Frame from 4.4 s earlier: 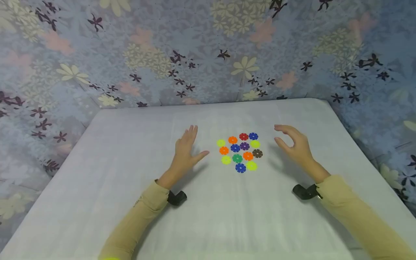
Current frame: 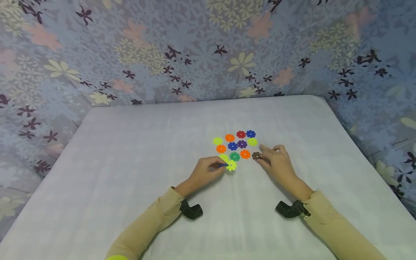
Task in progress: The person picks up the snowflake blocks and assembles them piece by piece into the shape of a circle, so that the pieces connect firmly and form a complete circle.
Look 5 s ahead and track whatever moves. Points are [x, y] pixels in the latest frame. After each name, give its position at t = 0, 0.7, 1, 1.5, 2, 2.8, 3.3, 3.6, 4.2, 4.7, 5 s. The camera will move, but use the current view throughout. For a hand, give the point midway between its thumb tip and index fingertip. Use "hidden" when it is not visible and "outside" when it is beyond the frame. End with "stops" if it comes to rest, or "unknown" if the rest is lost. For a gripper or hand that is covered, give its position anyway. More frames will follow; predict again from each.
blue snowflake block: [224, 165] [224, 163] [222, 160] [221, 159] [223, 162] [221, 171] [214, 174] [212, 172] [214, 173] stops
yellow snowflake block: [231, 165] [231, 164] [230, 161] [228, 160] [231, 163] [227, 165] [218, 165] [216, 163] [218, 164] stops
brown snowflake block: [257, 156] [247, 161] [240, 160] [238, 159] [239, 162] [231, 158] [223, 158] [220, 157] [221, 158] stops
orange snowflake block: [245, 154] [245, 154] [245, 154] [245, 154] [245, 154] hidden hidden hidden [246, 153] [237, 155] [234, 156]
left hand: [230, 166] [231, 165] [228, 161] [227, 159] [230, 163] [230, 161] [225, 159] stops
right hand: [262, 158] [253, 162] [247, 161] [246, 160] [246, 162] [240, 155] [232, 157] [234, 156] [249, 153] [240, 157] [237, 158]

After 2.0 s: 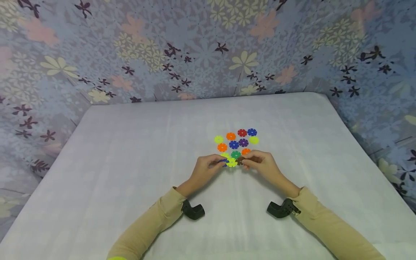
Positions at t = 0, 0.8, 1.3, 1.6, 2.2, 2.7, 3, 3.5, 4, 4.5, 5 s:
blue snowflake block: [224, 161] [222, 171] [215, 173] [213, 171] [215, 173] [217, 174] [217, 174] [217, 174] [214, 176] [216, 180] [214, 179]
yellow snowflake block: [232, 162] [228, 164] [219, 165] [217, 162] [219, 163] [219, 164] [220, 164] [220, 165] [218, 167] [219, 170] [216, 170]
brown snowflake block: [240, 161] [232, 157] [224, 157] [221, 156] [222, 157] [224, 157] [225, 158] [225, 158] [224, 161] [224, 162] [219, 162]
orange snowflake block: [246, 152] hidden hidden hidden [247, 152] [238, 154] [235, 155] [234, 157] [232, 161] [231, 159] [224, 160]
right hand: [247, 161] [241, 155] [233, 156] [235, 155] [250, 152] [241, 156] [238, 157] [239, 158] [238, 163] [235, 160] [232, 166]

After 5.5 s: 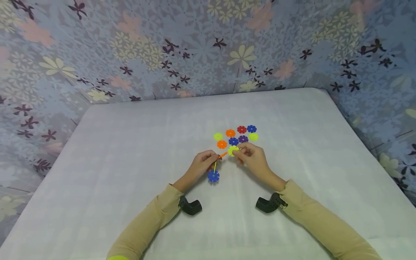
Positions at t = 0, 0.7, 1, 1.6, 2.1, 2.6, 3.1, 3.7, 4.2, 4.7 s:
blue snowflake block: [214, 176] [213, 177] [212, 177] [216, 177] [212, 183] [211, 184] [214, 184] stops
yellow snowflake block: [215, 167] [215, 167] [214, 169] [217, 167] [213, 173] stops
brown snowflake block: [218, 160] [218, 161] [219, 162] hidden hidden hidden [215, 166] stops
orange snowflake block: [223, 155] [224, 156] [224, 158] [224, 156] [220, 160] stops
yellow snowflake block: [233, 151] [231, 152] [231, 154] [230, 151] [226, 155] stops
green snowflake block: hidden hidden hidden hidden hidden [235, 152] [231, 152] [232, 152] [231, 155] [239, 163]
right hand: [239, 152] [239, 152] [239, 154] [238, 151] [236, 156] [239, 152] [239, 152] [239, 153] [238, 157] [237, 162]

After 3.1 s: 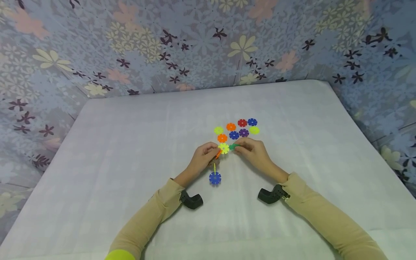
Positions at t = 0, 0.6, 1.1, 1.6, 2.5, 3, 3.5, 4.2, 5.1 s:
green snowflake block: [232, 147] [233, 147] [232, 150] [239, 158] [235, 149] [235, 150] [235, 150] [225, 147] [224, 146]
orange snowflake block: [222, 138] [222, 138] [222, 138] [222, 138] [222, 138] [222, 138] [222, 138] [222, 138] [233, 149]
right hand: [239, 147] [240, 148] [239, 151] [238, 157] [240, 151] [241, 152] [241, 153] [230, 146] [237, 148]

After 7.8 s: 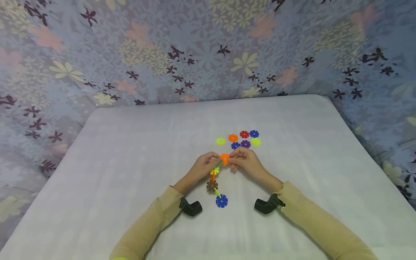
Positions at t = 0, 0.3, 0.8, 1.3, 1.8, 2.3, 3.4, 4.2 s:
blue snowflake block: [222, 201] [223, 198] [227, 189] stops
yellow snowflake block: [217, 193] [218, 191] [221, 184] stops
yellow snowflake block: [215, 170] [213, 168] [210, 163] stops
green snowflake block: [220, 164] [217, 161] [213, 156] stops
orange snowflake block: [224, 159] [221, 156] [216, 150] stops
blue snowflake block: [235, 145] [235, 145] [233, 149] [236, 150] [227, 150] [225, 147] stops
left hand: [226, 160] [225, 157] [220, 151] stops
right hand: [234, 158] [234, 154] [238, 153] [241, 151] [235, 150] [232, 146] [236, 145] [249, 144]

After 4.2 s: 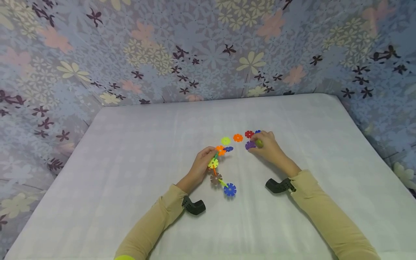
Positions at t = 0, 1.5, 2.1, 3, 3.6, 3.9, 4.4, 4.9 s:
blue snowflake block: [230, 190] [232, 189] [231, 190] [242, 197] [242, 190] [243, 189] [248, 190] [247, 190]
yellow snowflake block: [223, 183] [226, 185] [224, 185] [234, 196] [234, 190] [235, 190] [240, 191] [240, 191]
brown snowflake block: [216, 178] [219, 180] [217, 181] [225, 194] [226, 189] [227, 189] [231, 192] [231, 192]
orange snowflake block: [214, 171] [216, 173] [215, 174] [220, 187] [219, 184] [220, 184] [224, 187] [224, 186]
yellow snowflake block: [213, 163] [214, 164] [213, 166] [214, 180] [213, 177] [214, 178] [218, 181] [218, 181]
green snowflake block: [216, 156] [217, 157] [215, 159] [215, 173] [212, 170] [213, 170] [216, 173] [216, 173]
orange snowflake block: [220, 150] [220, 150] [219, 151] [215, 165] [212, 162] [212, 162] stops
blue snowflake block: [228, 149] [227, 148] [226, 149] [220, 159] [215, 155] [216, 155] [218, 158] [218, 158]
purple snowflake block: [250, 146] [234, 147] [233, 147] [226, 154] [219, 149] [220, 149] stops
yellow snowflake block: [259, 143] [259, 143] [259, 143] [259, 143] [262, 142] [252, 141] [232, 149] [231, 150]
right hand: [254, 145] [242, 147] [241, 147] [239, 152] [265, 142] [254, 143] [240, 149] [240, 149]

